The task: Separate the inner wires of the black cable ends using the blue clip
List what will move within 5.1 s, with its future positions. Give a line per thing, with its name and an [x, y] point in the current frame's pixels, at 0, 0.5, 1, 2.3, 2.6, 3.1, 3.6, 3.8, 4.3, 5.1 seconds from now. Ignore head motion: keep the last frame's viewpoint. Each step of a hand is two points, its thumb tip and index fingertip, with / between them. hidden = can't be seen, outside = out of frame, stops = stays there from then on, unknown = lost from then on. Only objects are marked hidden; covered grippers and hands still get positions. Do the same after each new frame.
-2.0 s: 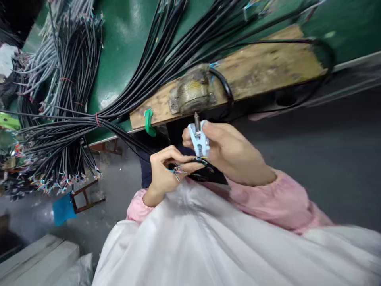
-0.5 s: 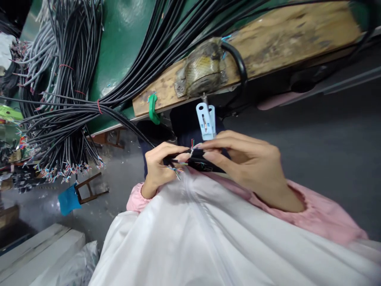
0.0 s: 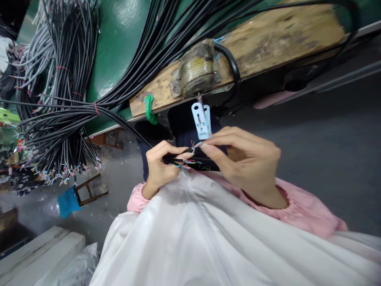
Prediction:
left hand: [201, 156]/[190, 155] [203, 161]/[196, 159] [204, 160]/[202, 161] [209, 161]/[191, 161] [206, 156]/[189, 157] [215, 146]/[194, 151] [212, 158]/[195, 156] [200, 156]/[192, 152] [189, 149]/[185, 146] [199, 143]/[199, 147]
right hand: [200, 143]/[201, 152] [203, 148]/[203, 156] [209, 148]/[212, 155] [201, 147]/[207, 152] [199, 105]/[188, 129] [206, 100]/[191, 131] [215, 128]/[204, 140] [202, 154]/[201, 161] [189, 144]/[193, 147] [202, 141]/[200, 146]

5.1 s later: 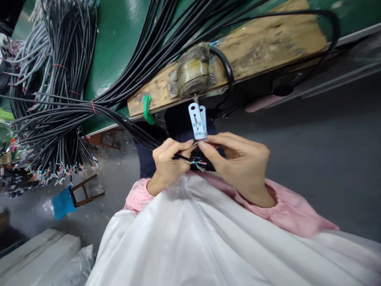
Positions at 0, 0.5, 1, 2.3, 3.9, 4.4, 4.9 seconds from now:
bunch of black cables: [137, 131] [137, 132] [137, 132] [144, 134] [141, 143] [133, 136] [135, 135]
left hand: [195, 143]/[195, 147] [190, 142]/[194, 147] [187, 142]/[191, 148] [218, 172]/[217, 164] [191, 177]/[189, 173] [164, 158]/[166, 169] [169, 156]/[171, 170]
right hand: [198, 141]/[196, 145] [200, 143]/[195, 142] [199, 144]/[197, 141] [238, 163]/[235, 173] unknown

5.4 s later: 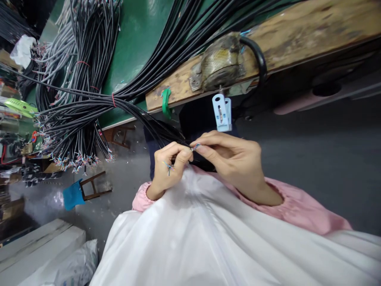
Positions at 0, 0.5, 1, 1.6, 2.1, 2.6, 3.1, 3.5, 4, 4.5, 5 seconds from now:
left hand: [192, 148]/[190, 165] [190, 143]/[191, 159] [192, 145]/[190, 163] [200, 150]/[197, 162] [202, 148]/[202, 156] [205, 146]/[202, 155] [205, 147]/[202, 156] [213, 150]/[202, 156] [204, 151]/[202, 158] [199, 145]/[198, 156] [205, 147]/[202, 155]
right hand: [193, 146]/[190, 150] [195, 145]/[190, 147] [191, 144]/[197, 143] [205, 142]/[214, 140] [203, 147]/[206, 144] [206, 145]/[207, 142] [205, 145]/[207, 140] [206, 145]/[206, 143] [198, 149]/[204, 147] [202, 146]/[210, 143] [208, 144]/[214, 144]

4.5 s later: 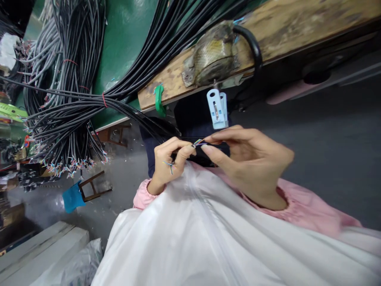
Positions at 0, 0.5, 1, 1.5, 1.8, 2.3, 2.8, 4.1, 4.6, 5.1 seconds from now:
left hand: [194, 145]/[194, 155] [200, 147]/[198, 154] [198, 145]/[194, 155] [197, 144]/[193, 156] [197, 145]/[193, 157] [201, 147]/[195, 156] [211, 157]/[203, 156] [218, 158]/[203, 159] [216, 157]/[207, 156] [221, 160]/[203, 158]
right hand: [198, 145]/[205, 142] [204, 142]/[209, 143] [198, 142]/[206, 136] [194, 143]/[200, 138] [197, 140]/[201, 137] [205, 142]/[208, 144] [208, 145]/[209, 146] [214, 143]/[212, 147] [213, 144]/[213, 145] [220, 142]/[217, 148]

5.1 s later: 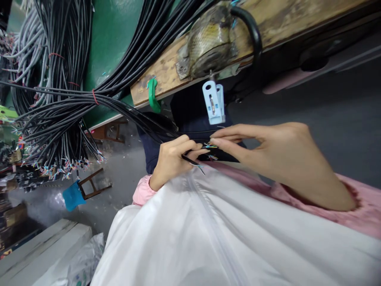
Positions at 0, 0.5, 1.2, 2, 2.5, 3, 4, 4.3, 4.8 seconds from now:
left hand: [217, 156]/[199, 154] [215, 156]/[200, 153] [194, 148]/[194, 149] [177, 142]/[180, 130] [175, 139]/[176, 124] [180, 141]/[178, 123] [180, 175]/[195, 166] [184, 175]/[198, 170] [191, 173]/[203, 168]
right hand: [216, 137]/[213, 143] [214, 139]/[205, 140] [191, 143]/[186, 145] [185, 136]/[179, 140] [184, 140]/[177, 145] [183, 140]/[180, 142] [196, 147]/[189, 154] [203, 145]/[194, 158] [203, 147]/[197, 155]

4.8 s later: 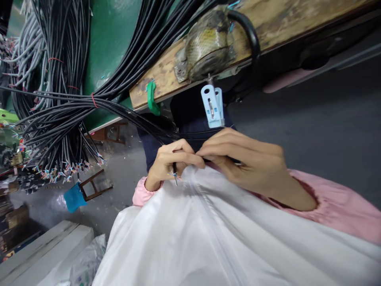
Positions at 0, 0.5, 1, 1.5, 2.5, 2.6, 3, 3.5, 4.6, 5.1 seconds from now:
left hand: [191, 177]/[204, 172] [207, 158]/[192, 136] [197, 155]/[185, 138] [222, 154]/[199, 156] [230, 145]/[211, 149] [225, 152]/[209, 150] [200, 136]/[194, 137] [213, 149]/[198, 146] [216, 145]/[199, 150] [211, 153]/[207, 157]
right hand: [203, 151]/[198, 158] [210, 140]/[203, 149] [202, 147]/[197, 153] [209, 130]/[209, 131] [239, 85]/[205, 111] [238, 99]/[211, 115] [198, 137]/[201, 141] [204, 134]/[201, 138] [211, 133]/[209, 139] [211, 148]/[211, 155]

